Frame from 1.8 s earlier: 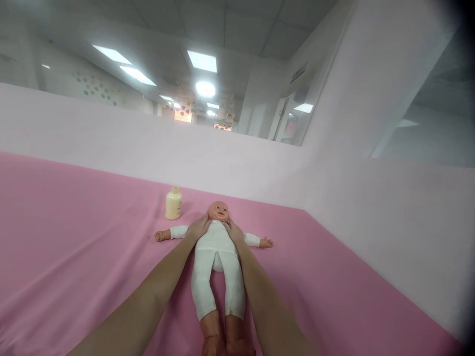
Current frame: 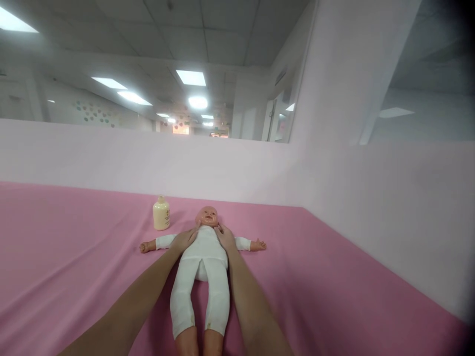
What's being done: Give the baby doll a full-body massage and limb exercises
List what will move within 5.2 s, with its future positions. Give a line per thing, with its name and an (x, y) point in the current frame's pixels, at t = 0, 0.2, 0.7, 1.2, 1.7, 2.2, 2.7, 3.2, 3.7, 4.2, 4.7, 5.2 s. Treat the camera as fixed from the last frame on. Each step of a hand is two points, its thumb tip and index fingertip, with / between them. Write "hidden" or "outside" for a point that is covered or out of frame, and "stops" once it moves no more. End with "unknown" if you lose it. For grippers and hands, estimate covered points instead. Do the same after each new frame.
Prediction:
left hand: (197, 231)/(199, 221) (197, 231)/(200, 222) (196, 231)/(200, 222) (196, 231)/(199, 221) (195, 231)/(200, 220) (195, 230)/(199, 220) (195, 229)/(199, 220) (194, 226)/(199, 219) (194, 227)/(199, 220) (194, 225)/(198, 223) (196, 228)/(201, 224) (172, 199)/(173, 189)
right hand: (215, 227)/(213, 225) (213, 229)/(214, 224) (213, 228)/(214, 224) (212, 227)/(215, 218) (210, 227)/(215, 218) (209, 226)/(213, 218) (210, 224)/(213, 215) (211, 225)/(209, 225) (213, 227)/(207, 223) (214, 227)/(212, 227) stops

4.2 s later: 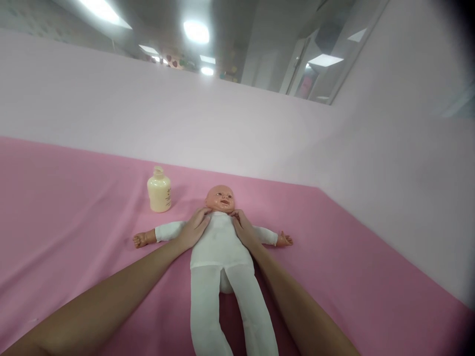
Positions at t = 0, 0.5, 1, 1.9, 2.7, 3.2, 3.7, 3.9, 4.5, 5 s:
left hand: (209, 216)/(213, 210) (212, 221)/(218, 212) (177, 180)/(178, 163) (249, 265)/(258, 221) (243, 264)/(257, 246) (227, 236)/(231, 218) (228, 235)/(233, 225) (225, 236)/(229, 221) (228, 262)/(234, 265) (223, 233)/(231, 227)
right hand: (234, 217)/(230, 216) (234, 217)/(228, 214) (235, 217)/(231, 216) (260, 217)/(238, 196) unknown

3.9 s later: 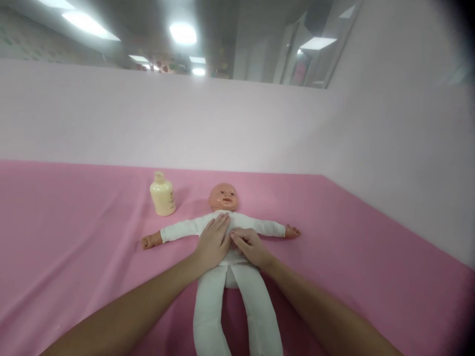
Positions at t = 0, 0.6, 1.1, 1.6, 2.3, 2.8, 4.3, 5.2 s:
left hand: (231, 232)/(233, 218) (236, 258)/(242, 260) (228, 230)/(236, 224) (229, 231)/(237, 225) (234, 251)/(244, 248) (225, 228)/(233, 233) (234, 254)/(244, 251) (220, 224)/(229, 217)
right hand: (231, 234)/(240, 250) (226, 239)/(213, 231) (230, 235)/(236, 219) (222, 251)/(215, 255) (225, 241)/(213, 231) (229, 230)/(226, 217) (227, 239)/(215, 230) (219, 255)/(211, 244)

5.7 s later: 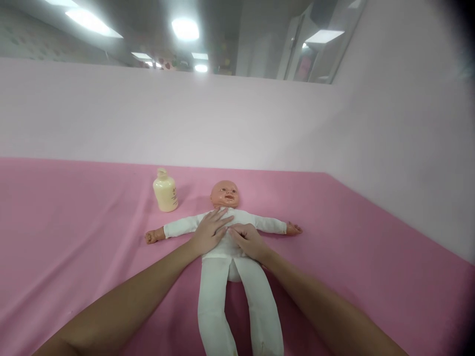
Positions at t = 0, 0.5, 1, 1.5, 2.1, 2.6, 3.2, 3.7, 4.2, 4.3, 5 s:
left hand: (227, 226)/(234, 217) (233, 249)/(246, 247) (225, 228)/(236, 226) (224, 222)/(230, 213) (220, 220)/(222, 207) (230, 239)/(238, 241) (217, 220)/(225, 220) (210, 215)/(204, 206) (212, 215)/(212, 210) (215, 217)/(217, 210) (232, 246)/(242, 252)
right hand: (229, 228)/(240, 243) (225, 234)/(213, 226) (227, 236)/(232, 220) (224, 237)/(222, 250) (236, 223)/(244, 235) (227, 240)/(217, 221) (240, 218)/(237, 210) (254, 215)/(253, 218) (240, 217)/(238, 209) (232, 221)/(234, 207) (230, 229)/(216, 224)

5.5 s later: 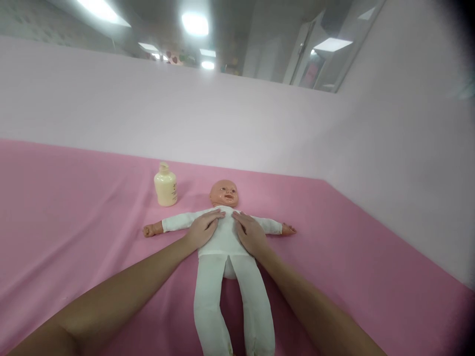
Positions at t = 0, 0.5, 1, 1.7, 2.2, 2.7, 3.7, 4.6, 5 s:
left hand: (217, 220)/(227, 217) (216, 218)/(226, 212) (214, 215)/(221, 208) (231, 239)/(240, 242) (223, 220)/(229, 211) (219, 218)/(225, 209) (235, 250)/(242, 253) (221, 222)/(221, 207) (232, 233)/(232, 215)
right hand: (237, 221)/(230, 215) (217, 245)/(204, 237) (233, 222)/(235, 238) (228, 223)/(223, 214) (225, 235)/(234, 219) (222, 240)/(214, 244) (228, 231)/(216, 224) (235, 230)/(243, 225) (228, 229)/(232, 210)

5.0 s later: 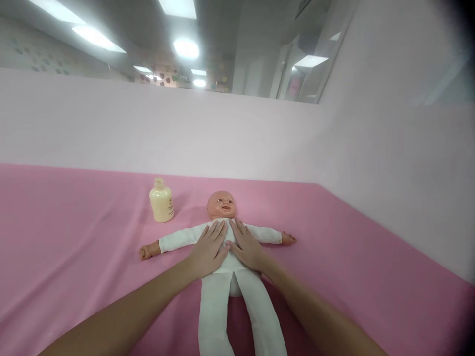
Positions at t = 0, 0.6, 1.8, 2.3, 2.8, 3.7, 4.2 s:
left hand: (230, 247)/(229, 227) (211, 229)/(208, 221) (213, 233)/(211, 229) (212, 233)/(211, 227) (212, 232)/(213, 217) (206, 224)/(203, 211) (209, 233)/(216, 238)
right hand: (226, 242)/(229, 222) (249, 227)/(248, 225) (241, 234)/(247, 229) (249, 238)/(256, 240) unknown

